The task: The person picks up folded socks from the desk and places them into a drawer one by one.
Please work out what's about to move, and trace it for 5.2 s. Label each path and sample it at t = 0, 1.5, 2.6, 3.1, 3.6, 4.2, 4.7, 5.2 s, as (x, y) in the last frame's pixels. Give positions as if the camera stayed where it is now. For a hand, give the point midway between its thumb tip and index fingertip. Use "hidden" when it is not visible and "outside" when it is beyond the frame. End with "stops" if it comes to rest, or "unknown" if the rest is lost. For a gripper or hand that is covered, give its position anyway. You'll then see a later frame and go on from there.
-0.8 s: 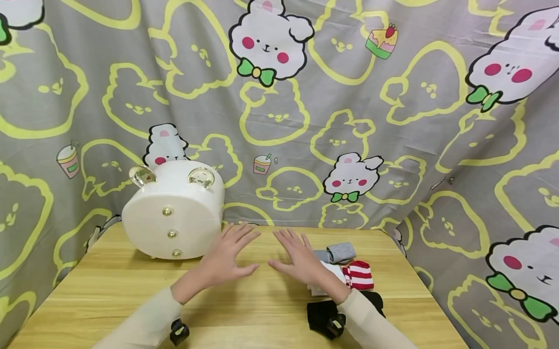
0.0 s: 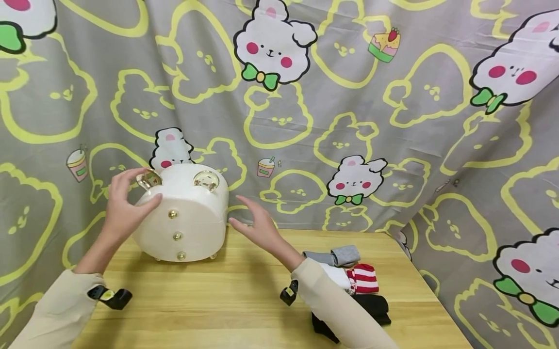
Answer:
white drawer organizer with gold ears: (181, 212) (194, 216) (249, 217) (258, 217) (261, 217) stops
white drawer with gold knob: (173, 210) (190, 214) (249, 215) (259, 215) (262, 214) stops
left hand: (153, 183) (152, 215) (210, 214) (221, 213) (226, 213) (228, 211) (228, 211) (228, 195)
right hand: (232, 209) (227, 215) (283, 218) (292, 218) (297, 218) (299, 217) (298, 216) (293, 211)

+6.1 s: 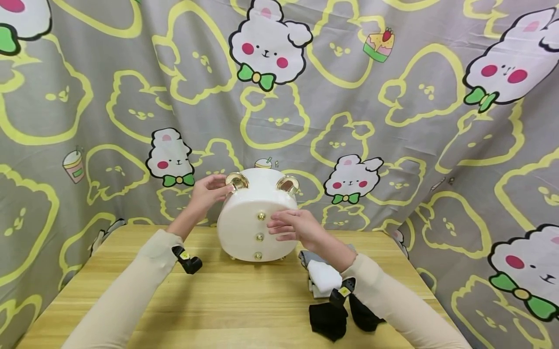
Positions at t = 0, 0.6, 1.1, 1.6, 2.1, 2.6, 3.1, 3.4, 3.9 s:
white drawer with gold knob: (261, 212) (261, 212) (260, 213) (260, 216) (260, 222) (259, 229) (259, 235) stops
right hand: (271, 217) (264, 216) (258, 218) (257, 224) (259, 233) (258, 244) (258, 250) (259, 251) (260, 255)

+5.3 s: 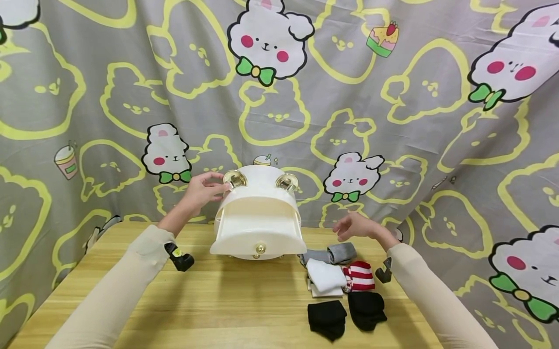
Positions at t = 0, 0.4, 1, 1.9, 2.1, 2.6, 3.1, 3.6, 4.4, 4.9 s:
folded light gray sock: (341, 252) (341, 252) (341, 252) (341, 254) (341, 254) (343, 252) (346, 241) (344, 220) (304, 197) (272, 202)
right hand: (337, 238) (338, 242) (339, 252) (341, 252) (340, 253) (342, 252) (344, 241) (340, 219) (301, 197) (268, 201)

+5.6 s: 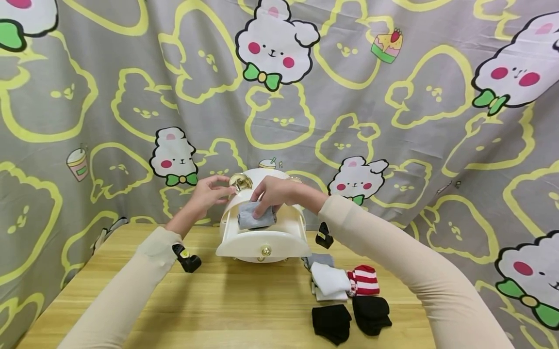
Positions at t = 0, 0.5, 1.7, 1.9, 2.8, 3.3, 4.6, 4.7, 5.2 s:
folded light gray sock: (257, 215) (250, 222) (251, 223) (247, 224) stops
right hand: (252, 214) (246, 221) (251, 225) (246, 224) (256, 216) (287, 207) (327, 248) (326, 249) (323, 256)

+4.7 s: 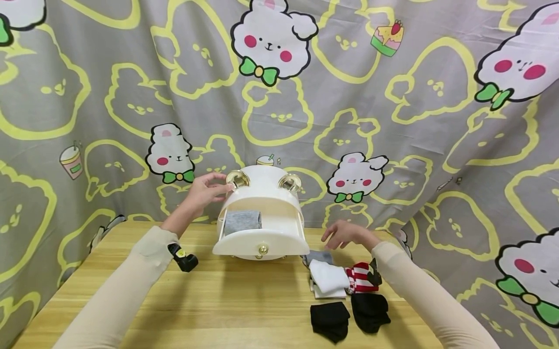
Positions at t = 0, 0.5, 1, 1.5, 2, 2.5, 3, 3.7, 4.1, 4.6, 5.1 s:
folded gray sock: (318, 257) (318, 257) (318, 258) (318, 257) (319, 254) (324, 243) (333, 236) (327, 207) (307, 212) (295, 219) (284, 227)
right hand: (325, 247) (322, 254) (320, 260) (322, 260) (322, 254) (327, 242) (338, 233) (332, 207) (312, 209) (300, 216) (290, 226)

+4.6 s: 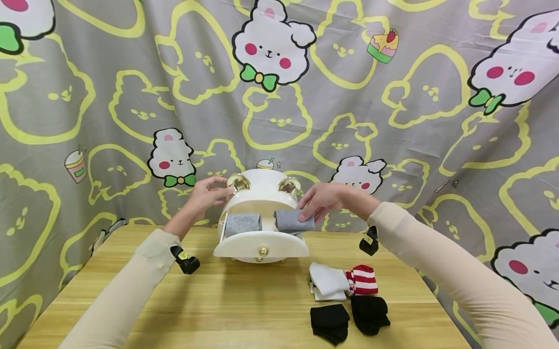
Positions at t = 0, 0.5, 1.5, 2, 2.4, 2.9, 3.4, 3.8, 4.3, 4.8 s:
folded gray sock: (294, 220) (284, 228) (278, 228) stops
right hand: (299, 218) (290, 228) (283, 227) (285, 225) (289, 219) (295, 226) (282, 260) (264, 262) (257, 255) (258, 252)

